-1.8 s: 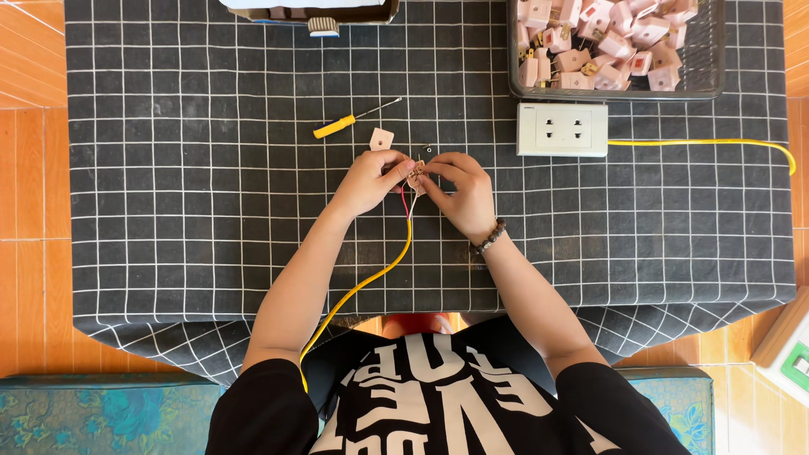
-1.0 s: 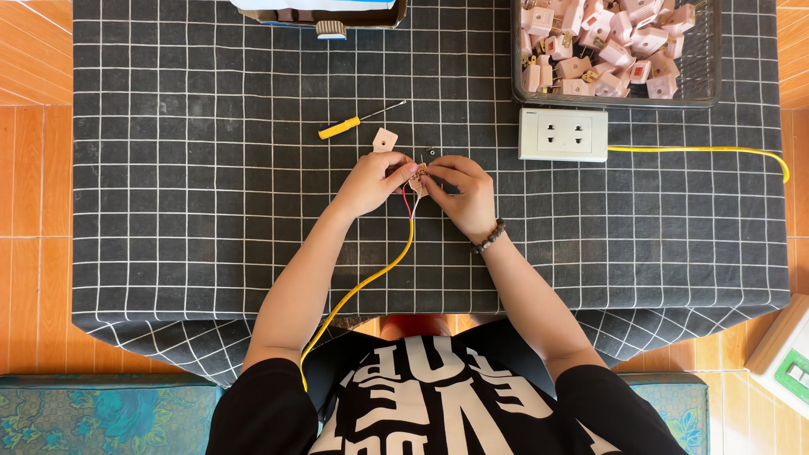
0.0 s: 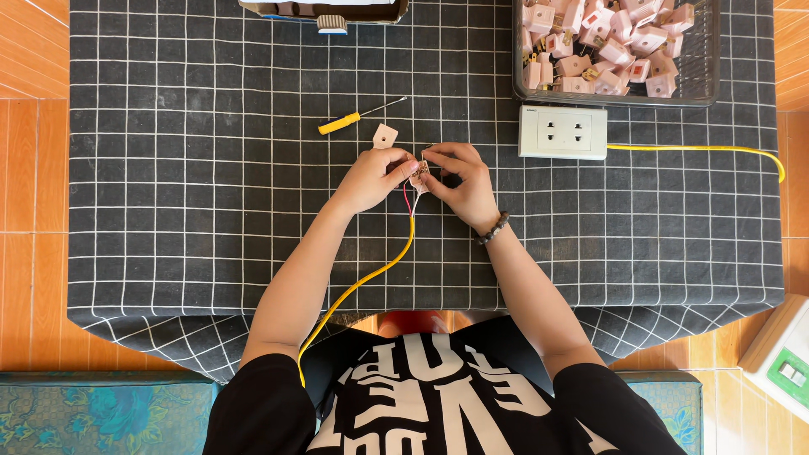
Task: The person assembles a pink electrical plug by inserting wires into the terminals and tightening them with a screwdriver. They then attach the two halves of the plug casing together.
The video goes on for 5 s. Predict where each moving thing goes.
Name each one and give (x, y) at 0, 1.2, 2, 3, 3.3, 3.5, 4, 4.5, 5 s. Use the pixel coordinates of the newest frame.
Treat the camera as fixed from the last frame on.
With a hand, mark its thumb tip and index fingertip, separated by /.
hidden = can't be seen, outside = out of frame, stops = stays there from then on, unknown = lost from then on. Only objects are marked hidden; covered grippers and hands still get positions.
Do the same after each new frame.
left hand: (415, 162)/(418, 169) (429, 168)/(429, 168) (429, 171)/(430, 143) (422, 160)/(428, 144) (423, 161)/(430, 146) (421, 161)/(428, 144) (425, 162)/(431, 138) (427, 159)/(432, 149) (425, 159)/(431, 150)
right hand: (424, 172)/(425, 154) (433, 169)/(431, 171) (431, 167)/(434, 176) (443, 157)/(432, 173) (448, 158)/(432, 173) (444, 161)/(431, 172) (435, 165)/(430, 170) (438, 163)/(433, 167) (433, 166)/(436, 146)

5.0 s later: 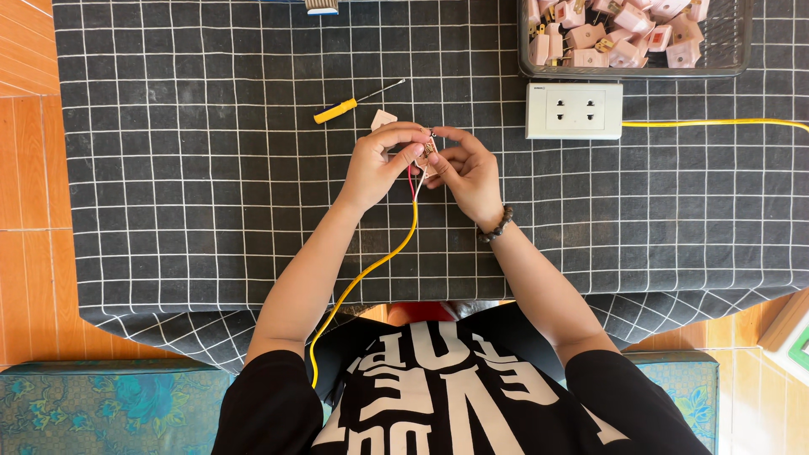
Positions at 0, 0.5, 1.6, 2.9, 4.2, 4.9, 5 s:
left hand: (423, 146)/(429, 137) (429, 155)/(410, 96) (435, 151)/(437, 160) stops

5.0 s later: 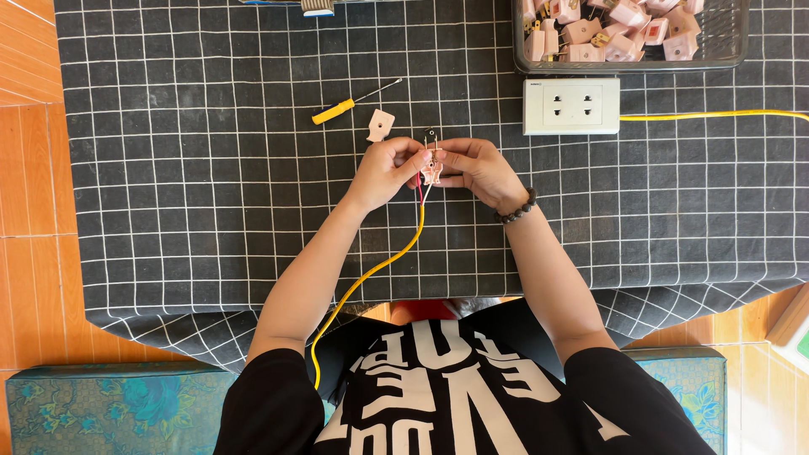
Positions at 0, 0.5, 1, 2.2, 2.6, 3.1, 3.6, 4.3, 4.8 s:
pink plug half with metal prongs: (431, 167) (429, 162) (429, 161) (454, 144) stops
pink plug cover half: (379, 125) (379, 125) (379, 125) (379, 125) (379, 125) (379, 125) (379, 125) (382, 127) (402, 127)
yellow cable with red and white wires: (379, 267) (378, 261) (378, 260) (402, 262) stops
left hand: (429, 153)/(430, 158) (426, 143)/(416, 139) (428, 144)/(418, 145) (443, 161)/(441, 162) (447, 162)/(435, 151) (457, 169)/(449, 153) (454, 165)/(449, 151) (387, 144)/(386, 123) (399, 145)/(400, 123)
right hand: (433, 152)/(427, 144) (437, 145)/(433, 133) (435, 145)/(420, 135) (463, 131)/(452, 117) (459, 137)/(445, 124) (461, 136)/(447, 123) (463, 134)/(449, 122) (458, 136)/(445, 122) (457, 138)/(443, 124)

